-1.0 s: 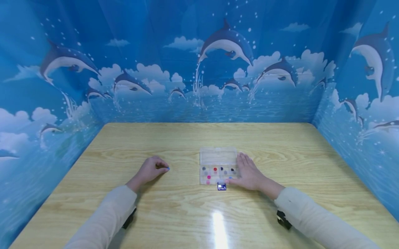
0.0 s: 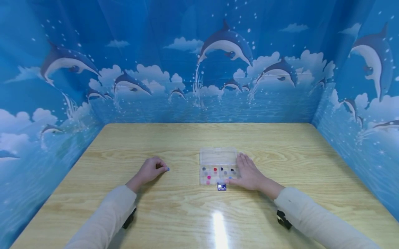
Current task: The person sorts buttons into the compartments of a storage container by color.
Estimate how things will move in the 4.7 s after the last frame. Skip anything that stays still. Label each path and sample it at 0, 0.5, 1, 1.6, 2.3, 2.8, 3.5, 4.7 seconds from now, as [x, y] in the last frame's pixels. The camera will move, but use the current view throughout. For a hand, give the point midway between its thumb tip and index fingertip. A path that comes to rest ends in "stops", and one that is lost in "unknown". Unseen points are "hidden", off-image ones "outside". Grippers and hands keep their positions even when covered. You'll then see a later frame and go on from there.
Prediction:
small blue button: [168, 169] [171, 169] [175, 168] [180, 168] [187, 167] [193, 166] [200, 166] [216, 170]
left hand: [166, 170] [169, 170] [173, 169] [178, 168] [185, 167] [191, 166] [199, 166] [214, 171]

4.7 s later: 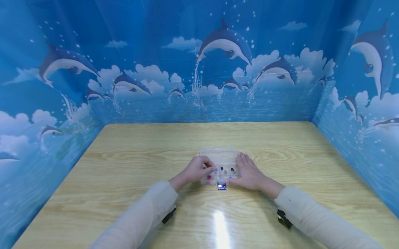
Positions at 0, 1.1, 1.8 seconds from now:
small blue button: [216, 169] [225, 173] hidden
left hand: [214, 170] [225, 174] [218, 168]

